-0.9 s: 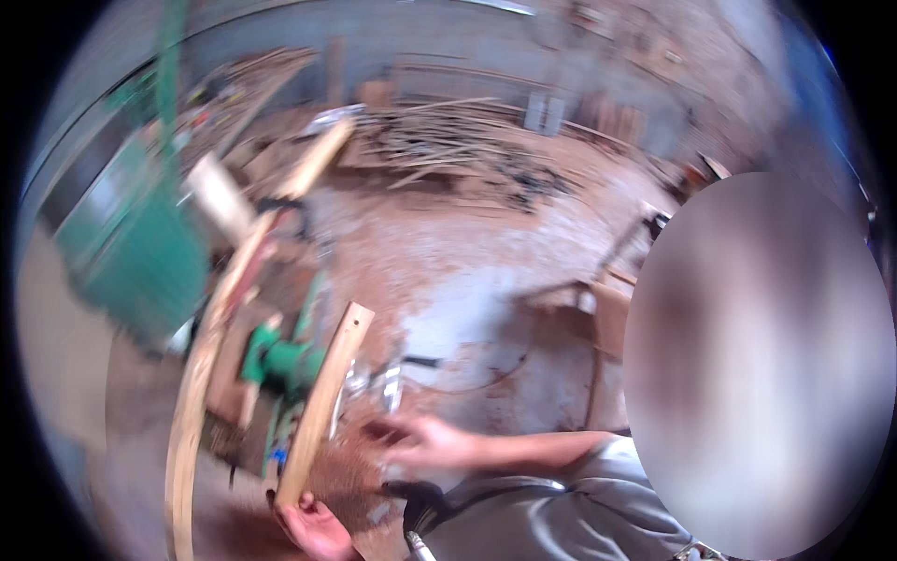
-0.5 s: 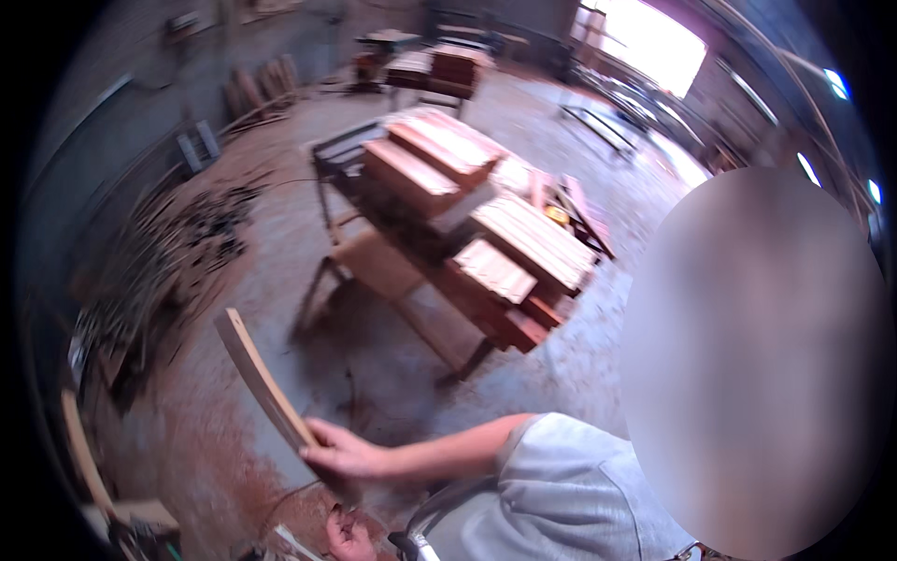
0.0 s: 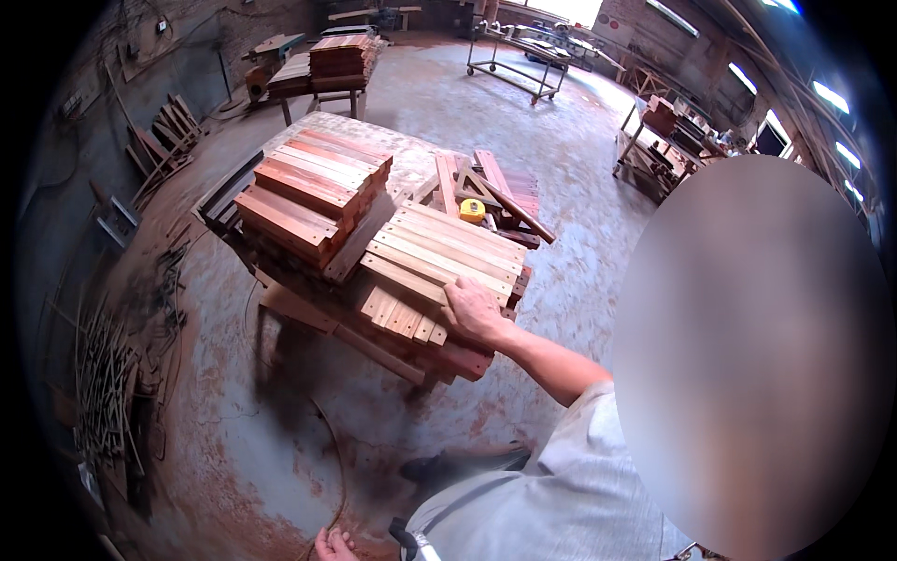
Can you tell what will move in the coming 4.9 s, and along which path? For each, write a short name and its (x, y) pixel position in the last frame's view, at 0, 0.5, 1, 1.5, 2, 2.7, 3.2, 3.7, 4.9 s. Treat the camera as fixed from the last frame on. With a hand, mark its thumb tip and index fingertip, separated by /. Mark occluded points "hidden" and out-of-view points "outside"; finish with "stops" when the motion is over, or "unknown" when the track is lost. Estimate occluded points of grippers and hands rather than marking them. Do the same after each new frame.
light wooden slat with drilled holes: hidden hidden hidden (729, 472) (724, 464) (725, 517) outside hidden hidden
left hand: (336, 534)/(327, 528) outside outside (704, 483)/(703, 481) (705, 468)/(703, 458) (744, 504)/(736, 517) unknown
right hand: (446, 308)/(453, 298) (403, 331)/(409, 321) (417, 530)/(416, 523) outside outside outside outside/(375, 554) (329, 557)/(336, 553) outside

